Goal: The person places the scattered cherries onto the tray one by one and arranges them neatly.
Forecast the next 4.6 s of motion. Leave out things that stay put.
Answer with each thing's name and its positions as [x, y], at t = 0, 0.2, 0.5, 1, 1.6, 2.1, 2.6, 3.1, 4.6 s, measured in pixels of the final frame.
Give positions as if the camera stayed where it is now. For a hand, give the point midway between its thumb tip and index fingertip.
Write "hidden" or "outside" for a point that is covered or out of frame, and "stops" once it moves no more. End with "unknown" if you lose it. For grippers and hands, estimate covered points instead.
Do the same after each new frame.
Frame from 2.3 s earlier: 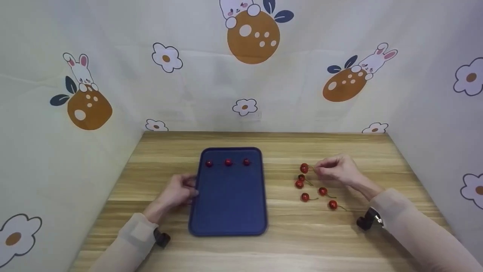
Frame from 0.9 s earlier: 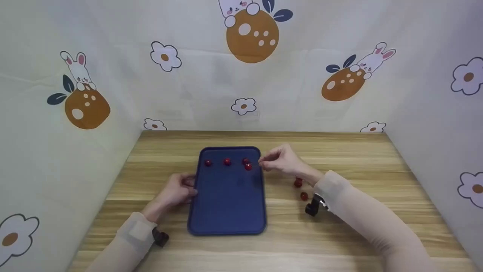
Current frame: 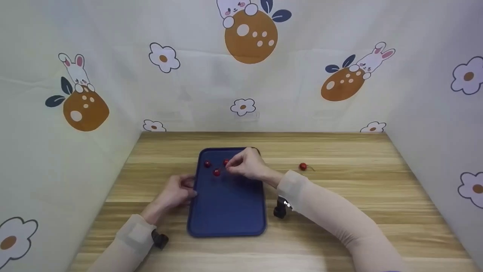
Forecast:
red cherry with stem: [217, 172] [213, 173] [209, 178] stops
right hand: [224, 171] [221, 172] [216, 176] [213, 178] [212, 179] [212, 178] [216, 176] [234, 172] [309, 184]

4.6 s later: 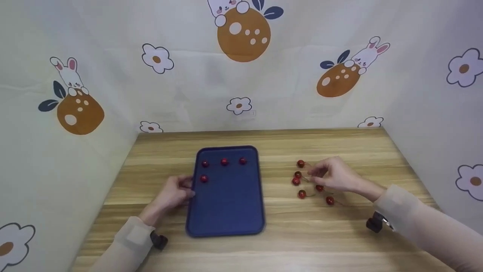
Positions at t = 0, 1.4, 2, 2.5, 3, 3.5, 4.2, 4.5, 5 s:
red cherry with stem: [330, 200] [329, 199] [327, 194] [322, 190] [308, 178] [288, 171] [255, 170] [243, 172] [230, 171]
right hand: [307, 181] [332, 205] [331, 200] [327, 195] [313, 185] [294, 177] [261, 174] [248, 175] [236, 175]

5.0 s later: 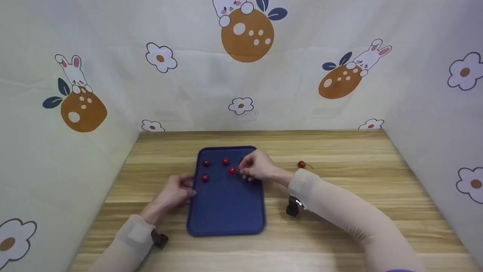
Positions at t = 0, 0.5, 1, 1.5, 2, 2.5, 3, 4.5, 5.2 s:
red cherry with stem: [232, 171] [226, 174] stops
right hand: [237, 174] [231, 177] [228, 178] [228, 176] [230, 175] [239, 176] [258, 177] [324, 195] [321, 196]

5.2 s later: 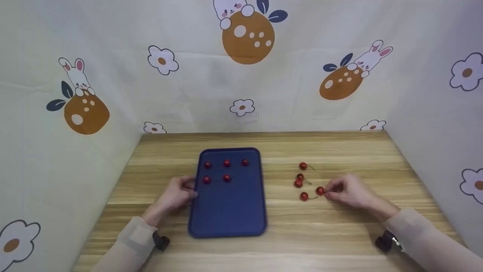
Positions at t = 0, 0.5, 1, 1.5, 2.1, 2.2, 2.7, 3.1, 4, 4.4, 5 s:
red cherry with stem: [320, 190] [320, 190] [321, 190] [317, 181] [303, 175] [299, 173] [279, 165] [264, 163] [245, 174] stops
right hand: [323, 198] [326, 197] [329, 195] [325, 186] [312, 179] [308, 178] [287, 169] [271, 166] [251, 174] [250, 176] [250, 179]

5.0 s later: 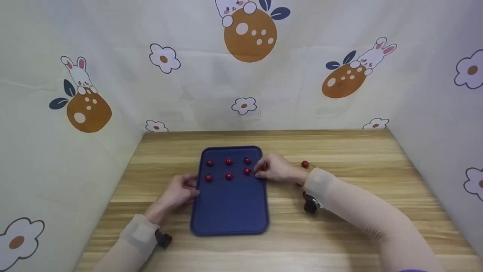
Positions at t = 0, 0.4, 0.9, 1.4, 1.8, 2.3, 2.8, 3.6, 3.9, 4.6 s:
right hand: [252, 177] [248, 180] [251, 178] [252, 178] [252, 177] [254, 173] [278, 169] [311, 190] [315, 198] [315, 200]

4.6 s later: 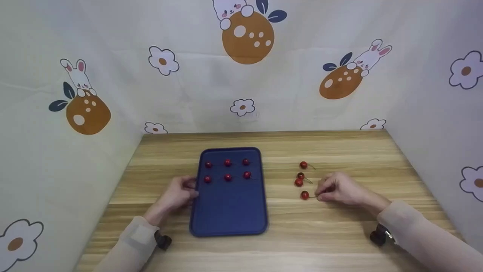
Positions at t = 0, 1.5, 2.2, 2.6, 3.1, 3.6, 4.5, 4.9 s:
red cherry with stem: [304, 195] [290, 181] [261, 181] [241, 180] [218, 188] [211, 192] [205, 194] [205, 194]
right hand: [313, 200] [300, 182] [271, 180] [250, 179] [227, 185] [217, 189] [212, 191] [213, 193]

